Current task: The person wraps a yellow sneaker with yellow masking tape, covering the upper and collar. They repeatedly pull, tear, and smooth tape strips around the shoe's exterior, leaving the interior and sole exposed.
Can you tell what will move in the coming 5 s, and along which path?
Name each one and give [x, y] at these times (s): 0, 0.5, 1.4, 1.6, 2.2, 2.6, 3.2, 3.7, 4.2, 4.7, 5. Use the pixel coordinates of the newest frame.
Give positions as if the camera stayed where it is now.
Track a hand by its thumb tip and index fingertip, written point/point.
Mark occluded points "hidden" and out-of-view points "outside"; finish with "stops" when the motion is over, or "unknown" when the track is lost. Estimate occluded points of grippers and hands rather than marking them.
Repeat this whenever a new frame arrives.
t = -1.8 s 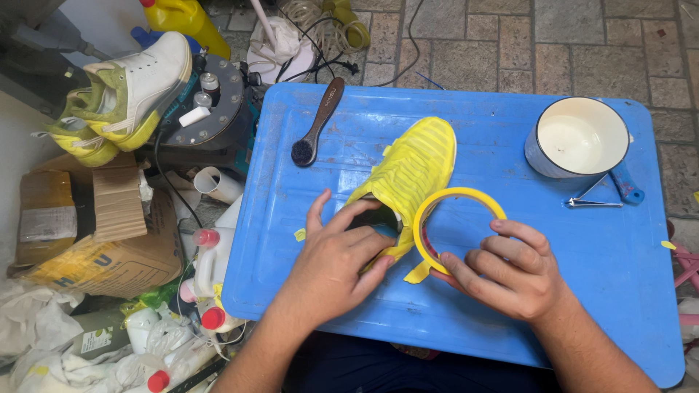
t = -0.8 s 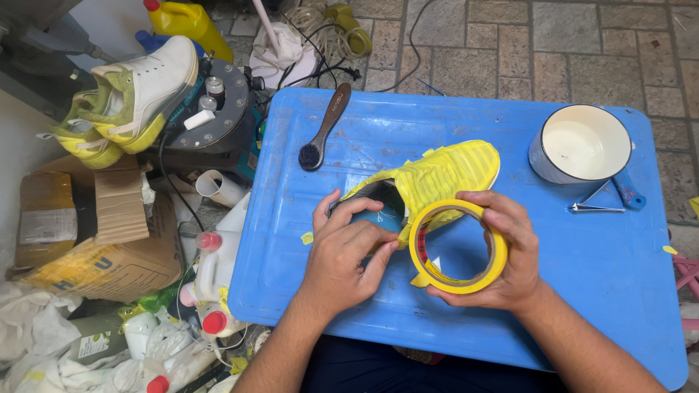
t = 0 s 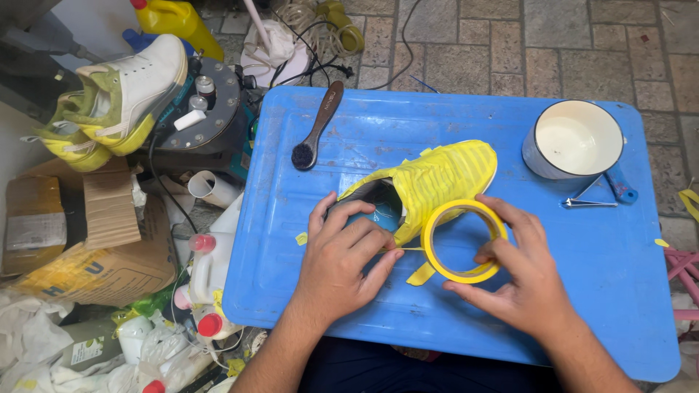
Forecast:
roll of yellow masking tape: [464, 241] [454, 246] [446, 260] [433, 273] [433, 273] [433, 273] [433, 273] [433, 273] [433, 273] [433, 273] [426, 279]
small blade with yellow taped handle: [422, 274] [422, 274] [425, 310] [457, 299] [422, 277] [427, 270] [409, 273] [416, 279] [398, 283] [392, 289] [420, 293]
left hand: [398, 254]/[388, 248] [404, 263]/[396, 256] [396, 262]/[396, 251] [400, 268]/[393, 255] [394, 278]/[386, 267] [390, 280]/[387, 266] [385, 276]/[387, 265] [385, 281]/[380, 269] [385, 288]/[384, 275] [390, 279]/[387, 267] [389, 277]/[395, 262]
right hand: [451, 285]/[482, 260] [436, 288]/[412, 281] [438, 315]/[434, 306] [454, 305]/[461, 291] [421, 287]/[434, 286] [444, 275]/[439, 272] [422, 276]/[415, 263] [422, 286]/[426, 290] [399, 285]/[410, 292] [393, 293]/[407, 297] [419, 301]/[435, 299]

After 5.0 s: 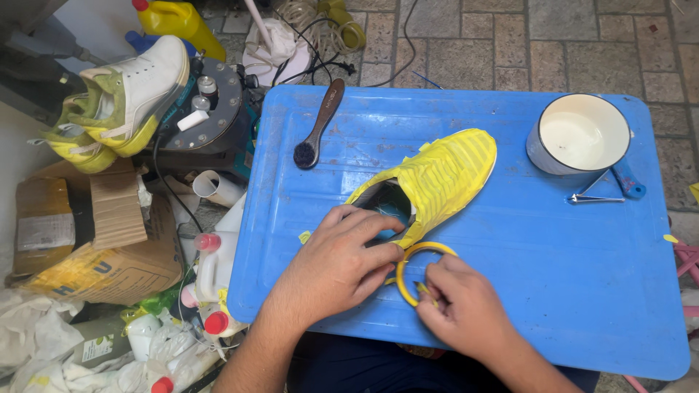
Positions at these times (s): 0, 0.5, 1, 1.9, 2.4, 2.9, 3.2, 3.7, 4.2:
sneaker wrapped in yellow tape: [426, 188] [427, 186] [427, 185] [430, 183] [432, 179] [428, 178] [431, 180] [425, 128] [430, 112]
roll of yellow masking tape: [428, 275] [485, 253] [493, 254] [503, 229] [512, 197] [516, 188] stops
small blade with yellow taped handle: [424, 290] [480, 274] [490, 268] [506, 257] [506, 246] [496, 252] [481, 253] [465, 201] [466, 184]
left hand: [392, 274]/[398, 259] [382, 260]/[400, 244] [389, 259]/[384, 243] [405, 247]/[404, 231] [404, 241]/[404, 225] [400, 249]/[414, 244] [395, 263]/[417, 255] [436, 200]/[447, 183] [434, 179]/[446, 170]
right hand: [423, 298]/[439, 297] [473, 277]/[485, 258] [406, 270]/[410, 258] [502, 264]/[504, 248] [521, 230]/[523, 216] [514, 264]/[509, 241] [489, 270]/[492, 248] [471, 212]/[464, 190] [466, 191]/[472, 183]

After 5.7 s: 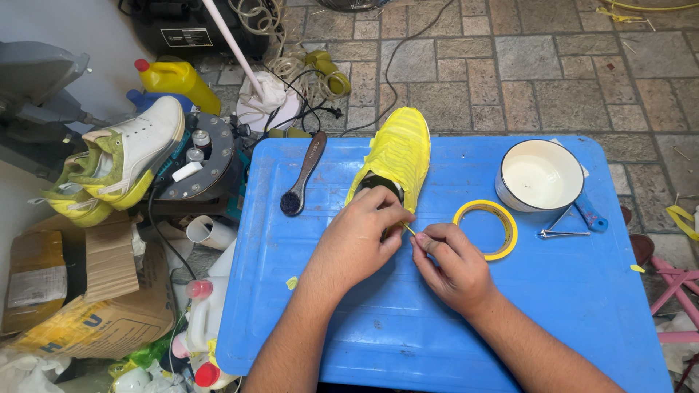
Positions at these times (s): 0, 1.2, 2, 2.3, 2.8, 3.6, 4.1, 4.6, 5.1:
sneaker wrapped in yellow tape: [393, 170] [394, 171] [394, 169] [393, 171] [387, 183] [390, 187] [385, 192] [392, 190] [384, 180]
small blade with yellow taped handle: [412, 231] [411, 230] [427, 222] [449, 227] hidden hidden [463, 241] hidden hidden
left hand: [399, 236]/[407, 220] [400, 237]/[416, 218] [399, 229]/[393, 203] [398, 226]/[394, 209] [366, 226]/[367, 220] [351, 243]/[358, 220] [362, 222]/[363, 213] [377, 259]/[376, 240] [462, 257]/[444, 225]
right hand: [414, 245]/[421, 237] [413, 242]/[422, 240] [411, 223]/[415, 217] [429, 222]/[428, 217] [414, 290]/[415, 280] [415, 249]/[403, 227] [441, 236]/[433, 215] [486, 281]/[484, 249] [483, 255]/[485, 235]

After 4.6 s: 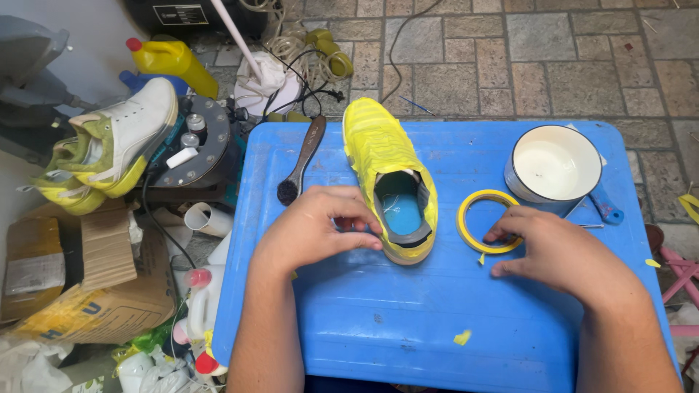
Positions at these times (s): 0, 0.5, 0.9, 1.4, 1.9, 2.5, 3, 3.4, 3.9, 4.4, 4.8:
roll of yellow masking tape: [490, 222] [482, 211] [489, 216] [461, 234] [460, 254] [436, 250] [458, 231] [456, 218] [467, 268] [468, 274] [464, 256]
left hand: [376, 252]/[374, 232] [466, 251]/[446, 217] [468, 247]/[456, 233] [456, 244]/[450, 232] [460, 246]/[457, 234] [461, 237]/[454, 225] [465, 227]/[456, 217] [428, 198]/[418, 190] [413, 250]/[401, 227] [399, 257]/[388, 239] [376, 249]/[363, 246]
right hand: [490, 273]/[488, 239] [487, 248]/[489, 226] [471, 256]/[483, 232] [475, 243]/[465, 231] [465, 244]/[463, 238] [468, 243]/[461, 225] [470, 231]/[481, 225] [463, 259]/[462, 240] [458, 226]/[456, 203] [467, 238]/[465, 234] [475, 227]/[477, 226]

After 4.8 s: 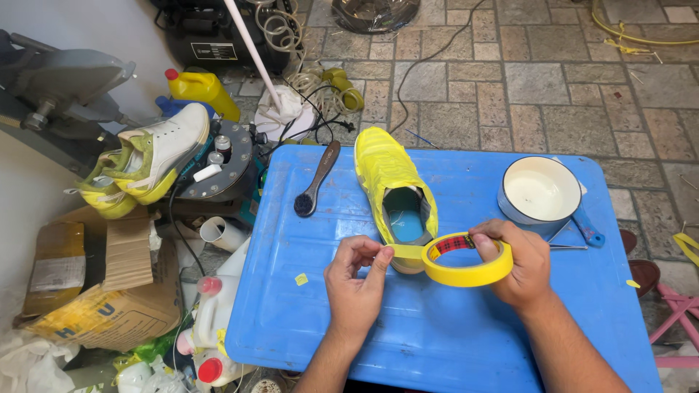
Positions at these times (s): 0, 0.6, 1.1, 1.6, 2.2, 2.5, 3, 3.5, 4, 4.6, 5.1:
sneaker wrapped in yellow tape: [395, 192] [395, 192] [395, 192] [391, 193] [405, 197] [406, 196] [412, 194] [414, 194] [410, 197] [424, 196] [424, 196]
roll of yellow masking tape: [467, 259] [466, 256] [469, 256] [468, 261] [471, 245] [472, 242] [474, 238] [489, 238] [502, 217] stops
small blade with yellow taped handle: hidden hidden hidden hidden hidden hidden hidden hidden [502, 270] [488, 248] [489, 249]
left hand: [389, 250]/[378, 247] [391, 247]/[382, 245] [395, 246]/[389, 240] [415, 259]/[417, 232] [411, 262]/[416, 245] [430, 258]/[418, 250] [429, 251]/[431, 236] [476, 267]/[474, 255] [496, 229]/[495, 220] [501, 231]/[499, 221] [503, 233]/[502, 218]
right hand: [478, 235]/[479, 234] [479, 233]/[478, 232] [482, 233]/[481, 231] [475, 235]/[483, 226] [476, 228]/[475, 217] [476, 225]/[478, 215] [480, 221]/[484, 214] [489, 228]/[495, 211] [505, 288]/[492, 256] [481, 255]/[490, 247] [481, 254]/[487, 245]

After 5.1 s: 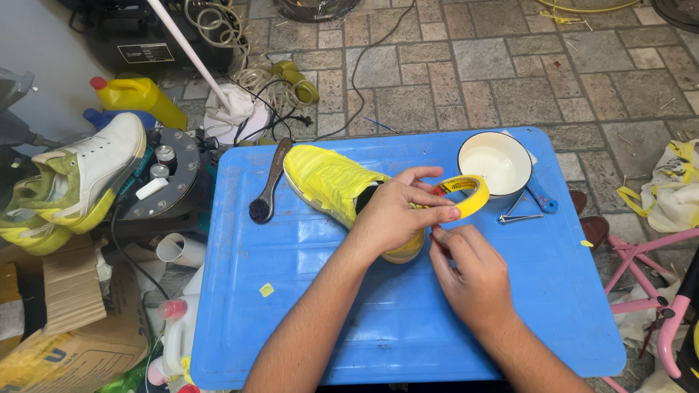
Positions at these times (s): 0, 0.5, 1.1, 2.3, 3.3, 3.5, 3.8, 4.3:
sneaker wrapped in yellow tape: [343, 194] [343, 194] [343, 194] [352, 203] [355, 221] [362, 226] [361, 230] [332, 222]
roll of yellow masking tape: [458, 199] [458, 189] [395, 309] [367, 294] stops
small blade with yellow taped handle: [439, 237] [448, 238] [471, 252] hidden hidden hidden hidden hidden
left hand: [453, 218]/[451, 202] [451, 212]/[453, 193] [373, 344]/[376, 333] [389, 243]/[390, 237] [287, 198]/[280, 180] [326, 218]/[312, 193] [331, 228]/[318, 199] [290, 250]/[263, 215]
right hand: [433, 242]/[437, 233] [446, 249]/[454, 246] [473, 233]/[475, 224] [420, 220]/[412, 215] [441, 199]/[434, 193] [452, 188]/[439, 184] [417, 219]/[437, 186] [403, 238]/[420, 189]

